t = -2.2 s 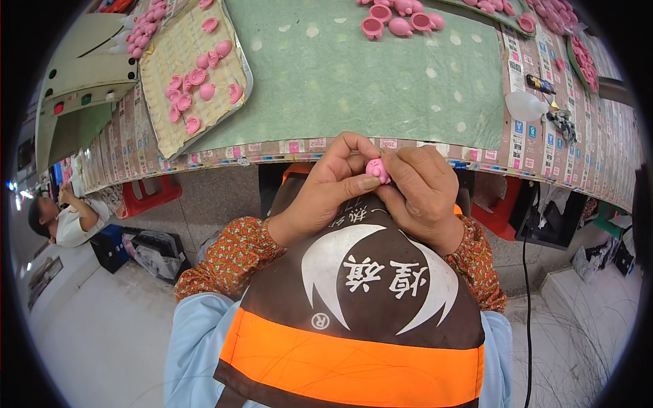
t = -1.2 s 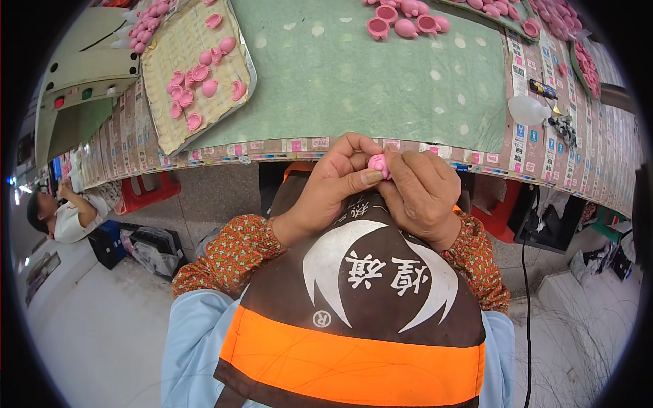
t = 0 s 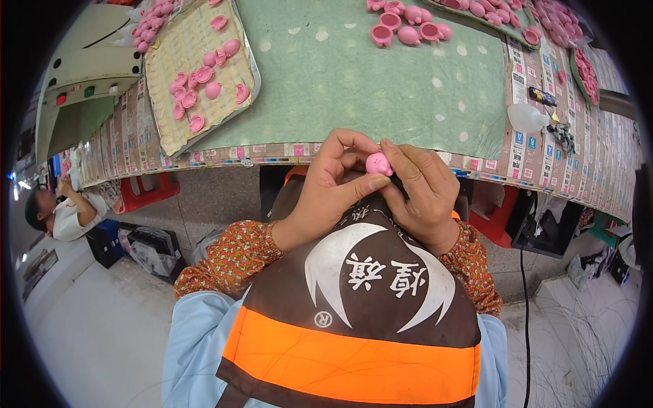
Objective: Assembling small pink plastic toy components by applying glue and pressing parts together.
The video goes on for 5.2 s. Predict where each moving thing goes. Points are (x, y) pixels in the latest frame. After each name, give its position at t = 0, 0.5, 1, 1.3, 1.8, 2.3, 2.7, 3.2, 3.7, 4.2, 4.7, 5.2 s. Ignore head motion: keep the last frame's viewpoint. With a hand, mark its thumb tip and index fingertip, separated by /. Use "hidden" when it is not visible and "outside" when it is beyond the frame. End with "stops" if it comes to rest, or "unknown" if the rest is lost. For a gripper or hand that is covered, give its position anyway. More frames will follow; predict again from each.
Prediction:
assembled round pink toy: (379, 165) (377, 154) outside outside outside outside outside outside hidden hidden hidden hidden
white glue squeeze bottle: (527, 118) (527, 118) (527, 118) (527, 118) (527, 118) (525, 136) (515, 139) (502, 146) (421, 151) (418, 159) (456, 193) (439, 218)
pink hollow toy half: (220, 57) (220, 57) (220, 57) (220, 57) (220, 57) (220, 57) (220, 57) (210, 76) (386, 152) (389, 174) (376, 156) (379, 160)
left hand: (380, 180)/(372, 148) (381, 169)/(375, 138) outside outside (236, 50)/(233, 42) (226, 53)/(229, 35) (227, 67)/(219, 40) (218, 70)/(217, 58) (385, 141)/(395, 137) (378, 167)/(391, 155) (363, 153)/(389, 138) (372, 161)/(392, 141)
right hand: (385, 176)/(387, 142) (394, 170)/(397, 145) (502, 160)/(506, 148) (529, 151)/(554, 144) (522, 119)/(532, 115) (520, 137)/(528, 132) (510, 142)/(522, 128) (497, 148)/(509, 130) (390, 161)/(416, 126) (398, 165)/(416, 137) (445, 197)/(470, 162) (417, 221)/(439, 200)

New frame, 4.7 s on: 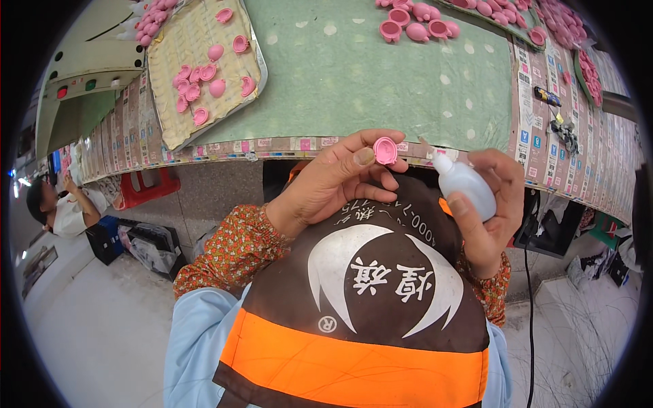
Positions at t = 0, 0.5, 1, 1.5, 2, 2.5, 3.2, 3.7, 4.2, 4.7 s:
white glue squeeze bottle: (466, 189) (449, 213) (443, 213) (453, 207) (447, 212) (439, 214) (444, 211) (527, 146) (539, 126) (539, 126)
left hand: (371, 148)/(396, 134) (380, 156)/(399, 137) (382, 166)/(401, 146) (382, 161)/(400, 142) (377, 154)/(396, 138) (380, 161)/(395, 138) (380, 162)/(396, 140) (371, 152)/(395, 137) (367, 147)/(391, 133) (366, 145)/(391, 130)
right hand: (454, 193)/(479, 159) (425, 217)/(448, 196) (421, 213)/(439, 193) (436, 202)/(453, 186) (426, 211)/(445, 192) (420, 211)/(437, 195) (426, 206)/(443, 190) (520, 142)/(534, 131) (544, 131)/(563, 135) (433, 48)/(427, 26)

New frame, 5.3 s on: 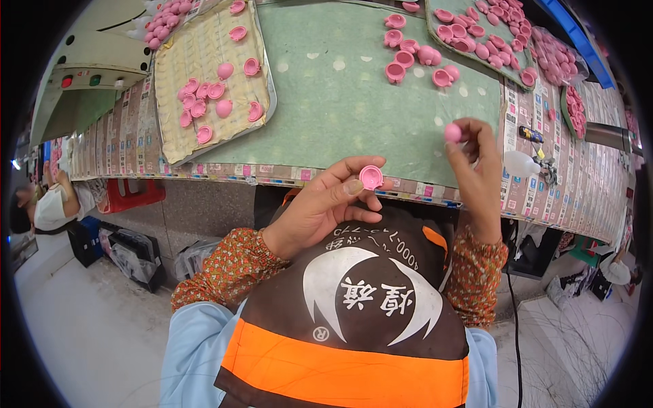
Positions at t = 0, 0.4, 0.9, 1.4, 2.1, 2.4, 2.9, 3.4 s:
pink hollow toy half: (370, 177) (381, 183) (382, 195) (384, 200) (385, 197) (386, 198) (383, 207) (383, 199)
pink domed toy half: (452, 133) (400, 188) (391, 197) (387, 199) (386, 194) (387, 197) (384, 206) (385, 197)
left hand: (360, 179)/(381, 163) (373, 189)/(384, 165) (380, 205)/(384, 177) (377, 210)/(379, 183) (380, 199)/(386, 180) (378, 202)/(385, 179) (380, 210)/(380, 193) (380, 202)/(381, 181)
right hand: (450, 147)/(457, 128) (399, 206)/(408, 179) (390, 215)/(399, 189) (390, 213)/(398, 191) (386, 215)/(405, 185) (384, 213)/(400, 186) (387, 216)/(394, 201) (388, 207)/(397, 188)

